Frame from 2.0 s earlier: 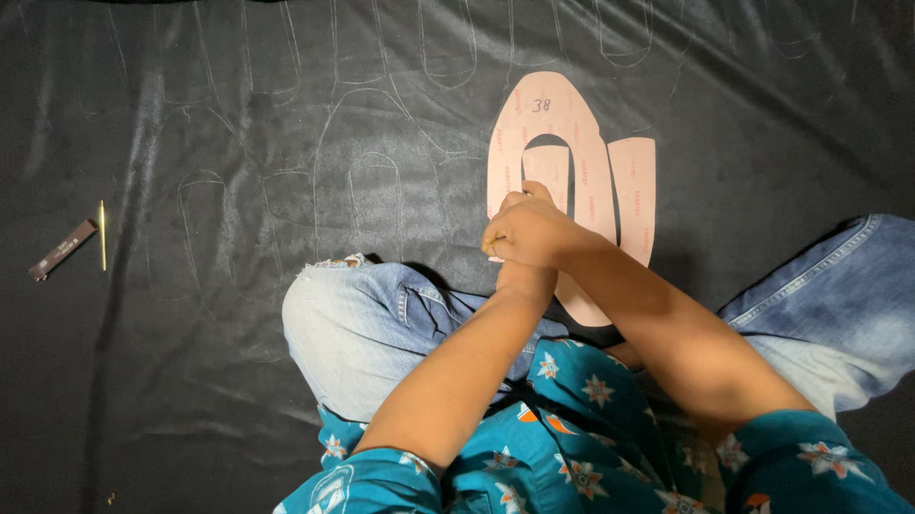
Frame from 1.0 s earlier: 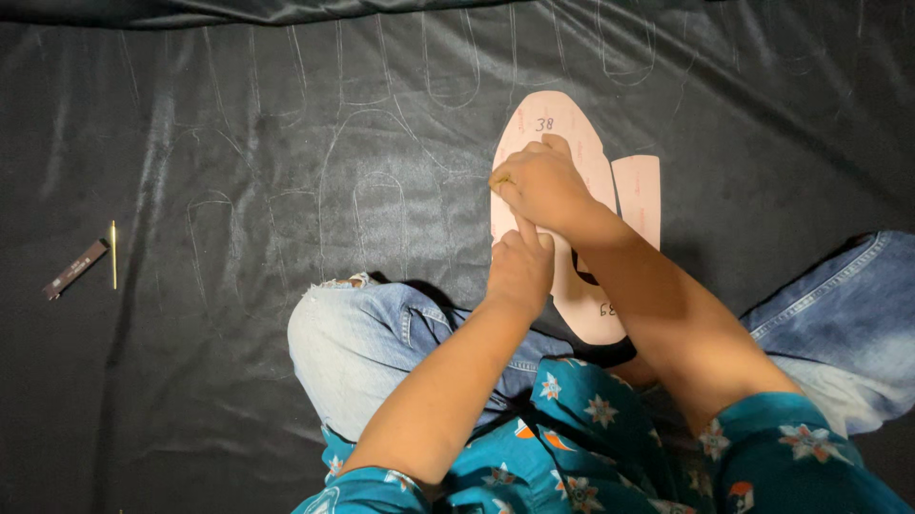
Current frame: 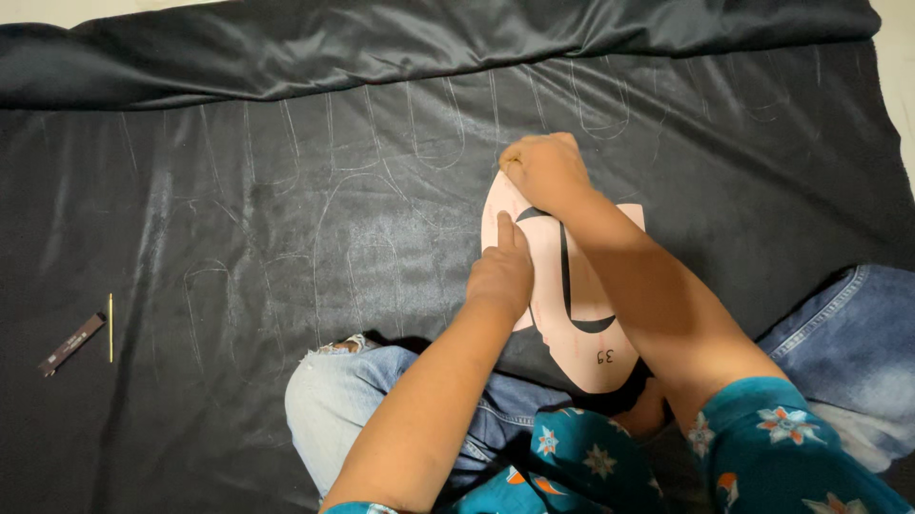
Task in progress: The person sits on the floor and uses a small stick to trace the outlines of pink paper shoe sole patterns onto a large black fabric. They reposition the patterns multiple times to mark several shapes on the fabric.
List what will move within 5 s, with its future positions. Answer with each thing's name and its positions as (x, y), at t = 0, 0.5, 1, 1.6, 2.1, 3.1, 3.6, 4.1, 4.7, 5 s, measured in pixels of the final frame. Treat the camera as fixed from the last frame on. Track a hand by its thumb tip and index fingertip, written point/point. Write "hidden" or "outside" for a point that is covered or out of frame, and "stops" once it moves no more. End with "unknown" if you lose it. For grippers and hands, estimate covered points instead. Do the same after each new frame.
thin yellow marking stick: (509, 161) (499, 171) (528, 139) (540, 144) (570, 155) (625, 256) (646, 313) (638, 270) (586, 166) (640, 263)
left hand: (513, 272)/(508, 228) (517, 265)/(514, 214) (512, 256)/(515, 205) (557, 270)/(522, 208) (562, 270)/(559, 206) (579, 279)/(567, 207) (583, 278)/(571, 207) (587, 280)/(576, 206) (592, 282)/(577, 206) (593, 280)/(567, 208)
right hand: (507, 163)/(503, 166) (497, 176)/(496, 176) (522, 144)/(517, 145) (536, 146)/(531, 145) (566, 160)/(557, 160) (622, 255)/(619, 261) (638, 309)/(633, 313) (636, 266)/(631, 272) (586, 163)/(580, 165) (633, 264)/(634, 274)

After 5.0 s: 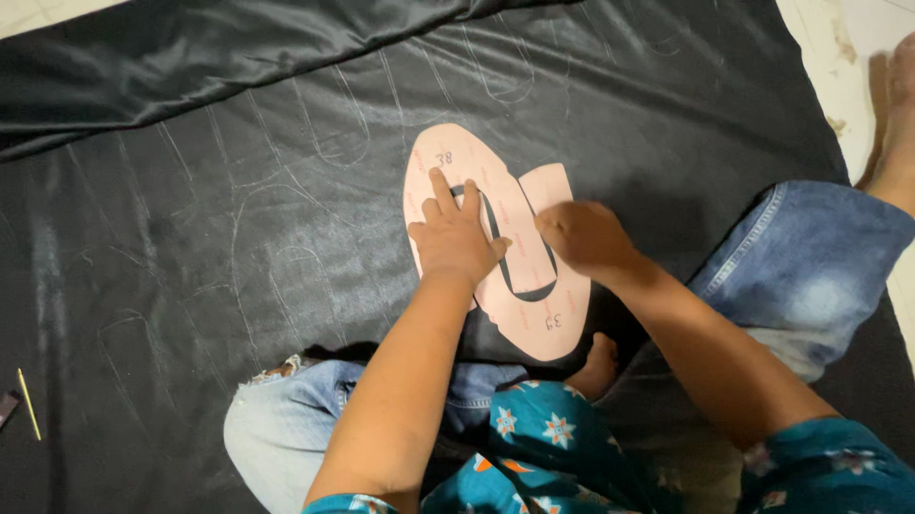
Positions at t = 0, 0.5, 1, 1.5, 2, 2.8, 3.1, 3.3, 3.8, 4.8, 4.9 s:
pink U-shaped paper shoe pattern marked 39: (543, 318) (543, 318) (543, 318) (543, 318) (535, 320) (666, 113) stops
thin yellow marking stick: (548, 221) (571, 279) (574, 280) (587, 243) (588, 236) (591, 260) (570, 273) (566, 272) (550, 286) (540, 293) (530, 298)
left hand: (506, 246)/(468, 180) (508, 263)/(477, 191) (508, 263)/(476, 192) (505, 264)/(476, 192) (438, 260)/(449, 183) (508, 266)/(441, 192) stops
right hand: (541, 224)/(545, 233) (567, 281)/(559, 278) (569, 282)/(560, 281) (585, 256)/(582, 255) (574, 253)/(576, 257) (587, 253)/(578, 253) (572, 274)/(566, 272) (567, 274)/(565, 271) (551, 288)/(547, 283) (538, 301)/(528, 294) (533, 303)/(521, 295)

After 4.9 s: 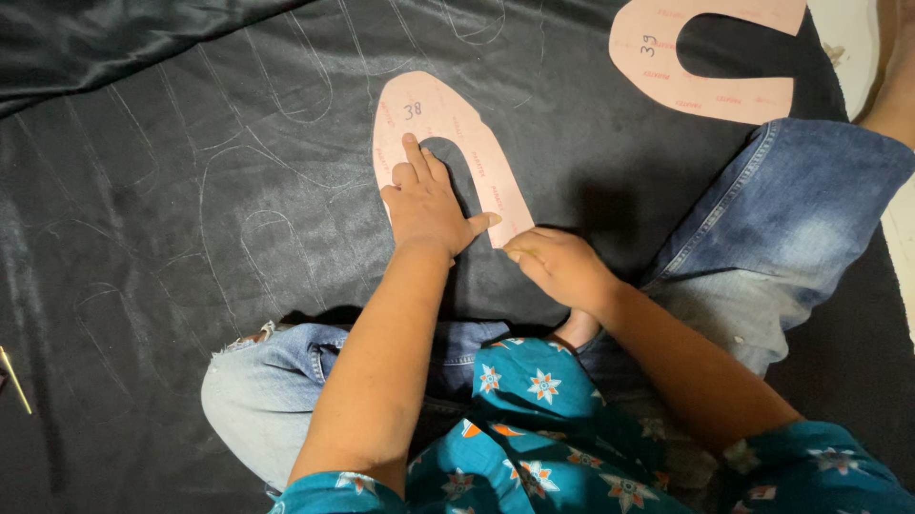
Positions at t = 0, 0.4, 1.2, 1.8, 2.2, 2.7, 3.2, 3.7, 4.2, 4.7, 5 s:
thin yellow marking stick: (516, 251) (536, 241) (503, 227) (484, 169) (482, 153) (454, 118) (428, 115) (420, 123) (430, 117) (426, 220) (411, 156)
left hand: (494, 225)/(418, 150) (494, 225)/(420, 149) (415, 210)/(424, 147) (415, 216)/(397, 146) (422, 230)/(397, 144) (420, 231)/(398, 145) stops
right hand: (520, 257)/(508, 249) (535, 245)/(531, 242) (503, 233)/(496, 228) (484, 180)/(479, 174) (482, 157)/(475, 154) (452, 121)/(451, 119) (425, 122)/(426, 119) (417, 127)/(418, 125) (423, 122)/(424, 118) (430, 223)/(430, 218) (410, 161)/(411, 161)

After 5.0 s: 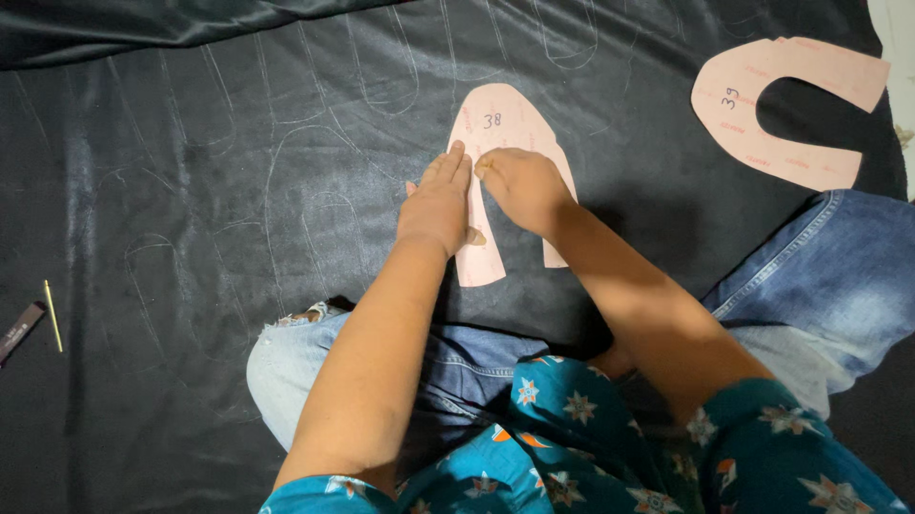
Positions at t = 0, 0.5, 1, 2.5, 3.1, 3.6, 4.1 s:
thin yellow marking stick: (485, 168) (490, 216) (489, 207) (521, 271) (520, 276) (522, 278) (497, 287)
right hand: (484, 174)/(483, 173) (493, 224)/(491, 219) (489, 216)/(487, 209) (517, 276)/(511, 271) (518, 282)/(513, 277) (514, 286)/(509, 286) (497, 296)/(488, 288)

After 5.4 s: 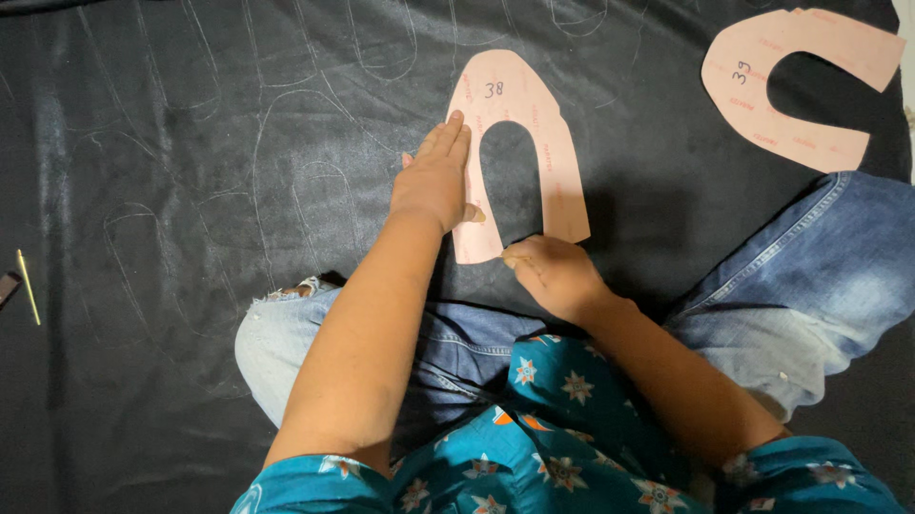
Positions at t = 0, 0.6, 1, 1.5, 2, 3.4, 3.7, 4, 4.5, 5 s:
pink U-shaped paper shoe pattern marked 38: (499, 103) (499, 103) (498, 99) (587, 37) (590, 257) (602, 282) (600, 274) (584, 256) (569, 249) (570, 260)
thin yellow marking stick: (518, 258) (509, 219) (587, 201) (618, 202) (648, 203) (648, 256) (641, 241) (624, 215) (623, 213) (632, 207)
right hand: (517, 263)/(510, 258) (514, 222)/(511, 219) (579, 213)/(575, 205) (640, 137)/(612, 152) (624, 218)/(623, 220) (633, 271)/(647, 187) (631, 267)/(644, 184) (618, 249)/(630, 166) (605, 249)/(629, 160) (614, 239)/(626, 178)

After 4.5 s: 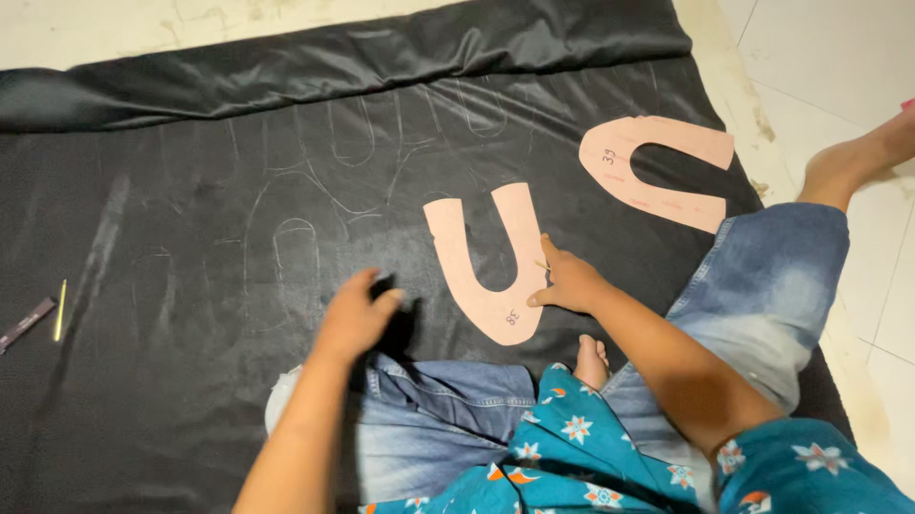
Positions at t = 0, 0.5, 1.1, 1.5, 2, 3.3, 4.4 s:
pink U-shaped paper shoe pattern marked 38: (506, 307) (506, 315) (497, 320) (493, 324) (495, 323) (488, 326) (472, 322)
left hand: (391, 294)/(366, 269) (444, 307)/(427, 253) (446, 313)/(430, 261) (438, 310)/(431, 259) (424, 306)/(433, 257) (452, 311)/(424, 258) (437, 312)/(409, 262)
right hand: (534, 305)/(547, 233) (537, 293)/(546, 247) (536, 286)/(537, 255) (537, 288)/(534, 258) (538, 284)/(537, 257) (529, 284)/(536, 258) outside

